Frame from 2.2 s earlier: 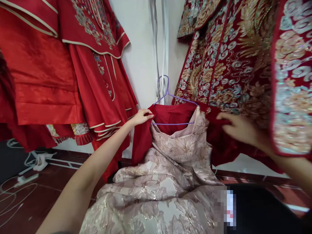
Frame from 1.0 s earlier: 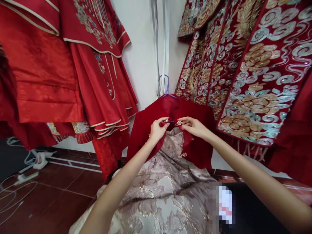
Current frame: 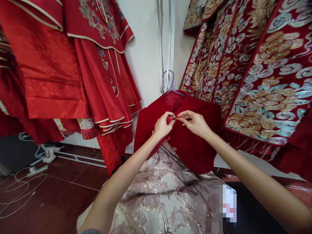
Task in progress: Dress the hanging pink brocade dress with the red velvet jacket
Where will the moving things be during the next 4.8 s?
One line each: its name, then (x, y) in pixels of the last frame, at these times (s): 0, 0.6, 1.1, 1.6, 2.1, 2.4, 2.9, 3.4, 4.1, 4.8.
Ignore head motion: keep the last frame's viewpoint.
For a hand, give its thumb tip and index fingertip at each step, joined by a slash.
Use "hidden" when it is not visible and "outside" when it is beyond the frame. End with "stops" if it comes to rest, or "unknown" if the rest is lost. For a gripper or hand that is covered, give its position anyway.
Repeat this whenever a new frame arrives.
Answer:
left hand: (174, 121)/(174, 116) (174, 121)/(174, 117) (174, 121)/(174, 118) (176, 121)/(175, 119) (175, 121)/(177, 120) (176, 122)/(175, 116) (169, 131)/(171, 130) (165, 135)/(165, 132) (160, 135)/(158, 130) (159, 133)/(158, 130)
right hand: (180, 119)/(178, 117) (180, 118)/(178, 116) (180, 118)/(177, 116) (180, 119)/(178, 116) (177, 119)/(180, 112) (179, 122)/(183, 112) (171, 139)/(176, 134) (188, 137)/(191, 134) (163, 134)/(164, 130) (162, 131)/(160, 130)

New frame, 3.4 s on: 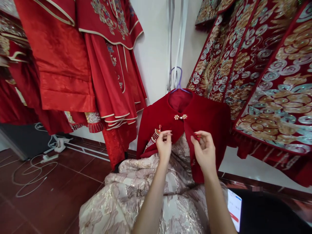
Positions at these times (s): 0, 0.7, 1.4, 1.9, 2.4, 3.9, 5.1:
left hand: (169, 133)/(169, 130) (163, 133)/(162, 129) (163, 131)/(162, 128) (163, 130)/(163, 128) (162, 129)/(163, 127) (163, 152)/(166, 148) (150, 135)/(151, 132)
right hand: (192, 137)/(196, 135) (166, 133)/(169, 128) (166, 129)/(164, 128) (166, 128)/(164, 128) (167, 127)/(165, 127) (169, 147)/(168, 146) (190, 137)/(189, 135)

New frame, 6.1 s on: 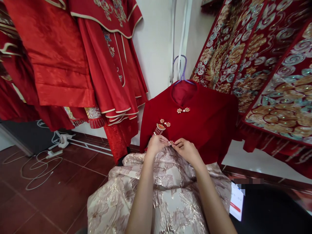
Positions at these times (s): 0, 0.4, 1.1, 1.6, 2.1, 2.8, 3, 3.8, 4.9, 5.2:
red velvet jacket: (188, 121) (188, 121) (188, 120) (189, 122) (190, 123) (190, 123) (191, 124) (194, 121) (189, 102) (189, 102)
left hand: (171, 145)/(169, 142) (172, 144)/(168, 142) (165, 131)/(167, 135) (167, 123)/(168, 123) (168, 123)/(169, 123) (183, 113)/(182, 110) (185, 112)/(185, 110) (188, 112)/(187, 113) (168, 103)/(157, 96) (166, 100)/(156, 101)
right hand: (174, 146)/(175, 146) (173, 145)/(175, 146) (175, 146)/(175, 146) (182, 149)/(183, 150) (182, 150)/(182, 151) (190, 151)/(191, 152) (194, 150)/(195, 152) (228, 150)/(220, 145) (207, 106)/(214, 99) (216, 93)/(224, 94)

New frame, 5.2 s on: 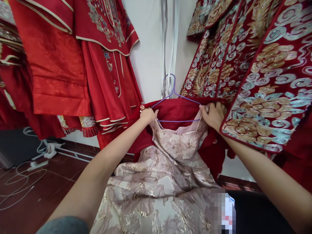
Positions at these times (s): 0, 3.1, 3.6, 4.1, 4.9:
red velvet jacket: (178, 114) (142, 147) stops

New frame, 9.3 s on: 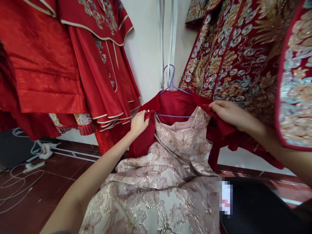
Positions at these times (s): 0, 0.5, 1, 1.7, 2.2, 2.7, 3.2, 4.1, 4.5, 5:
red velvet jacket: (176, 109) (177, 111) (177, 115) (177, 123) stops
left hand: (147, 116)/(148, 114) (153, 114)/(152, 115) (152, 116)/(152, 115) (175, 122)/(176, 121) (173, 118)/(171, 115) (172, 119)/(173, 116) (174, 118)/(173, 116) (172, 117)/(174, 116) (173, 118)/(174, 114) (162, 121)/(171, 119)
right hand: (208, 105)/(206, 110) (193, 117)/(198, 121) (174, 122)/(178, 124) (181, 123)/(183, 114) (182, 118)/(182, 115) (180, 117)/(179, 115) (179, 117)/(176, 115) (176, 117)/(178, 112) (175, 121)/(181, 114) (185, 136)/(187, 132)

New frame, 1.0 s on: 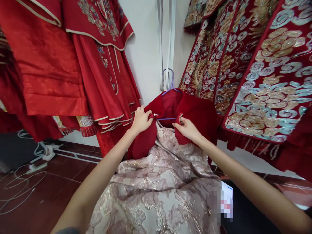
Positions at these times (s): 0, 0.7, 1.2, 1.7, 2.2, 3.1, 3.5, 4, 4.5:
red velvet jacket: (175, 117) (176, 125) (176, 125) (176, 126) (176, 125) (177, 124) (175, 124) (177, 125) (177, 125)
left hand: (152, 118)/(152, 117) (174, 124)/(175, 122) (172, 119)/(170, 116) (171, 121)/(172, 117) (173, 120)/(172, 117) (171, 118)/(173, 118) (172, 120)/(173, 116) (161, 123)/(170, 120) (164, 129)/(173, 129)
right hand: (173, 124)/(177, 125) (180, 124)/(181, 116) (181, 119)/(180, 117) (179, 119)/(178, 117) (178, 118)/(175, 116) (175, 118)/(177, 114) (174, 123)/(180, 116) (184, 137)/(187, 133) (174, 141)/(171, 135)

